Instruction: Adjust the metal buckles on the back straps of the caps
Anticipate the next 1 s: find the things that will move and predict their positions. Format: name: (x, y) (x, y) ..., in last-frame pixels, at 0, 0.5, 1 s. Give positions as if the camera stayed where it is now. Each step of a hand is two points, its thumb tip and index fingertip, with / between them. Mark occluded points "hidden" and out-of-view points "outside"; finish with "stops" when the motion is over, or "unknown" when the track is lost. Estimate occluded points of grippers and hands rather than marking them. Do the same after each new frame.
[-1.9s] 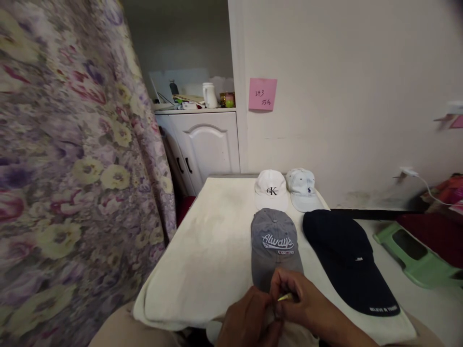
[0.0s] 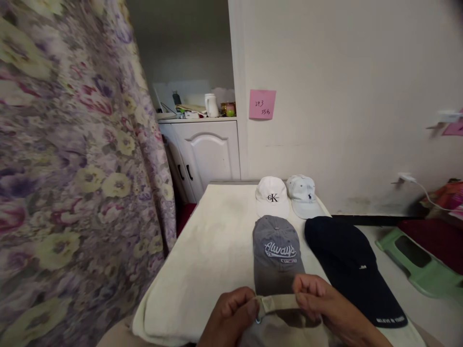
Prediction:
beige baseball cap: (284, 327) (278, 311) (278, 309)
left hand: (258, 298)/(253, 321) (236, 283)/(234, 284) (240, 283)/(247, 275)
right hand: (295, 297)/(301, 306) (319, 303)/(304, 295) (312, 309)/(291, 287)

